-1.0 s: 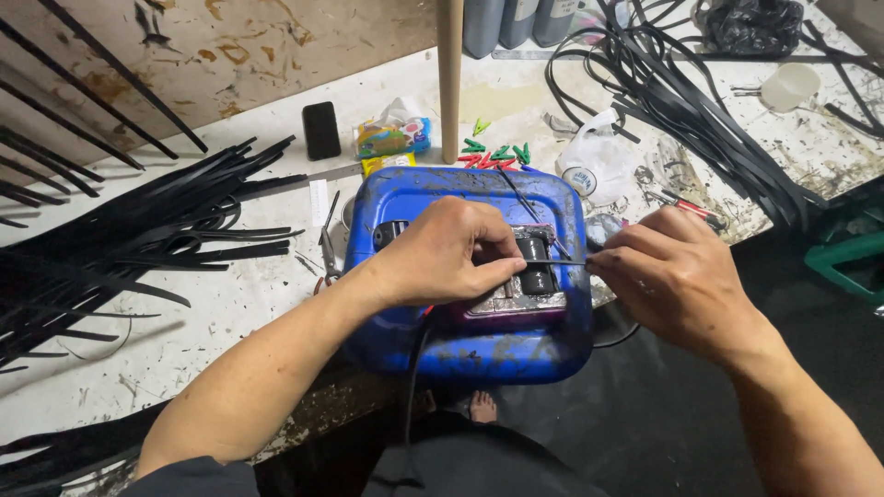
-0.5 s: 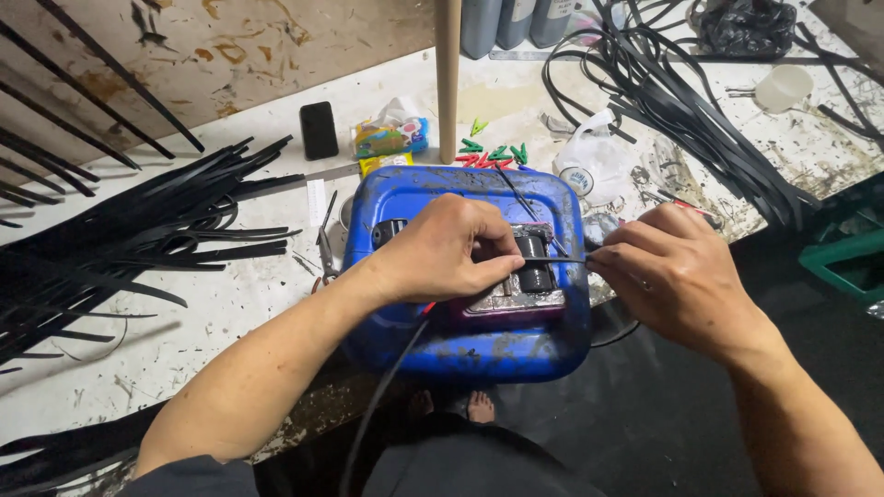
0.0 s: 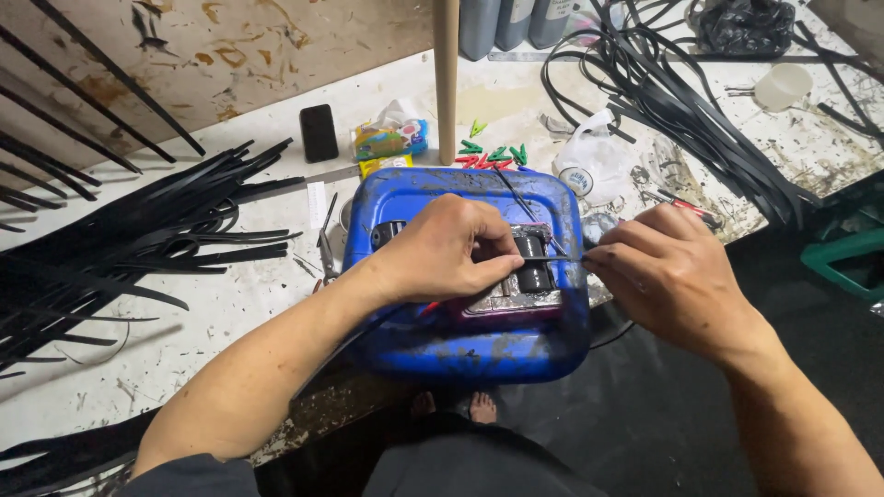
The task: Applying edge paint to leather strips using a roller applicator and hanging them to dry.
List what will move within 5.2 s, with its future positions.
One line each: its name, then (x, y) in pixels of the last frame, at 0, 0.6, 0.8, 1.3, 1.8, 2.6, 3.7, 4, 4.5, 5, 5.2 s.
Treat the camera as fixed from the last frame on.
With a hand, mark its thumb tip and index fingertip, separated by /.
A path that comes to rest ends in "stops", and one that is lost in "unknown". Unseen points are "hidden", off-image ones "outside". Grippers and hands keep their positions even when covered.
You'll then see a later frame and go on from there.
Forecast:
black leather strip: (551, 258) (537, 260) (547, 260) (550, 260) (548, 258) (564, 260) (604, 254) (611, 249) (604, 245) (637, 268) (651, 313)
left hand: (517, 262)/(510, 269) (520, 263)/(511, 271) (519, 264)/(511, 270) (519, 264)/(512, 269) (520, 262)/(511, 271) (508, 283)/(528, 266) (546, 306)/(572, 251) (546, 305)/(573, 250) (541, 309)/(564, 248) (589, 332)/(582, 302) (646, 368)/(624, 354)
right hand: (584, 263)/(587, 259) (553, 263)/(560, 256) (575, 259)/(586, 263) (586, 256)/(587, 264) (576, 263)/(582, 257) (608, 251)/(608, 265) (648, 247)/(659, 261) (666, 240)/(673, 256) (664, 247)/(673, 259) (712, 289)/(711, 285) (712, 342)/(726, 338)

